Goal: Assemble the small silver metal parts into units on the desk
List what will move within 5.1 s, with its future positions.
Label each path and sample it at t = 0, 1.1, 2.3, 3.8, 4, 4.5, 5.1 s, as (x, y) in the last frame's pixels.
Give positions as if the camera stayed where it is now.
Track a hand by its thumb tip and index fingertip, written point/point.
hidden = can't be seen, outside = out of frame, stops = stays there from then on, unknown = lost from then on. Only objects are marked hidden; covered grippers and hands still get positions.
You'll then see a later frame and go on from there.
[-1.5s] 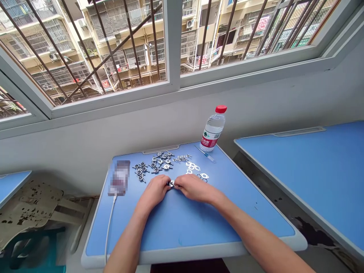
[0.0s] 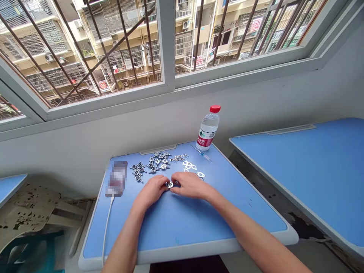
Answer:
left hand: (165, 186)/(170, 188) (169, 188)/(170, 186) (168, 186)/(171, 185) (168, 184)/(171, 183) (167, 184)/(170, 182) (166, 184)/(178, 181) (168, 183)/(177, 183)
right hand: (173, 188)/(175, 187) (176, 181)/(177, 185) (178, 185)/(175, 182) (175, 182)/(177, 185) (175, 184)/(177, 183) (177, 181)/(178, 184) (183, 182)/(176, 186)

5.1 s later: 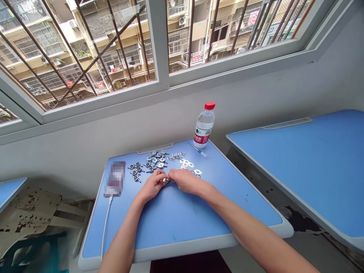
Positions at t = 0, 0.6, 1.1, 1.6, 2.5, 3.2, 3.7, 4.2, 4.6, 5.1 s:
silver valve unit with cover plate: (166, 180) (166, 180) (166, 180) (166, 181) (167, 182) (157, 172) (160, 165) stops
silver valve body with dark center: hidden hidden hidden hidden hidden hidden (141, 159) (145, 167) (155, 178) (165, 185)
left hand: (165, 182)/(174, 181) (169, 184)/(166, 180) (165, 183)/(163, 185) (164, 186)/(164, 183) (164, 184)/(168, 182) (154, 175)/(156, 174) (141, 160)/(142, 160) (145, 168)/(149, 164) (154, 181)/(158, 178) (166, 190)/(168, 184)
right hand: (180, 180)/(174, 184) (175, 181)/(173, 183) (174, 180)/(172, 183) (174, 180)/(173, 183) (170, 181)/(171, 184) (170, 172)/(167, 171) (174, 168)/(171, 173) (174, 168)/(172, 172) (174, 168)/(172, 172) (178, 163)/(176, 166)

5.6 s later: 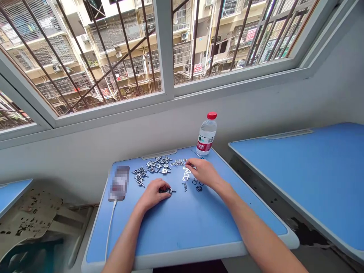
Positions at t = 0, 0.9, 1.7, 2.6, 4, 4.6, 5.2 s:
small silver lever: hidden hidden (188, 163) (170, 192) stops
right hand: (189, 166)/(187, 169) (198, 166)/(194, 168) (192, 163)/(189, 166) (174, 194)/(173, 196) (197, 179)/(193, 183) (176, 194)/(175, 200) (175, 191)/(177, 198)

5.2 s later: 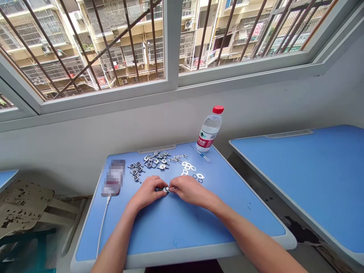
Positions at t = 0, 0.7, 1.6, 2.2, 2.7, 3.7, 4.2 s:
thin black ring washer: hidden hidden hidden hidden (200, 174) (174, 186) (168, 190)
left hand: (165, 193)/(169, 190) (165, 192)/(168, 189) (164, 192)/(168, 186) (156, 192)/(167, 184) (156, 191)/(167, 183) (160, 193)/(168, 187) (163, 192)/(168, 190)
right hand: (173, 188)/(175, 195) (176, 175)/(173, 178) (202, 165)/(198, 167) (204, 175)/(200, 172) (203, 176)/(201, 174) (180, 185)/(177, 188) (176, 193)/(172, 197)

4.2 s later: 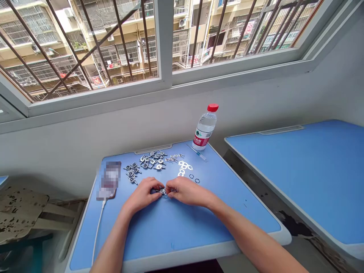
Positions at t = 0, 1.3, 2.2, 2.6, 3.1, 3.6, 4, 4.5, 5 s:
right hand: (173, 194)/(168, 198) (174, 192)/(173, 195) (172, 192)/(173, 197) (174, 193)/(175, 198) (175, 194)/(176, 199) (175, 192)/(177, 200) (175, 191)/(177, 200) (174, 193)/(176, 201) (194, 172)/(191, 176)

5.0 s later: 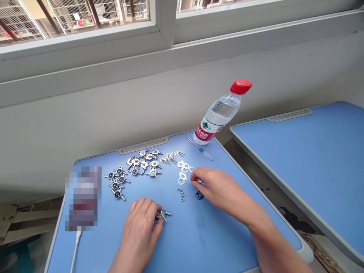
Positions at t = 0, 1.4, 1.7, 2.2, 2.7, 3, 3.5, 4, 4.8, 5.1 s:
right hand: (199, 180)/(195, 187) (179, 190)/(179, 198) (167, 210)/(166, 215) (165, 210)/(167, 215) (165, 211)/(166, 214) (167, 213)/(167, 217) (172, 213)/(167, 220) (169, 209)/(166, 217) (173, 209)/(167, 219) (173, 210)/(163, 214)

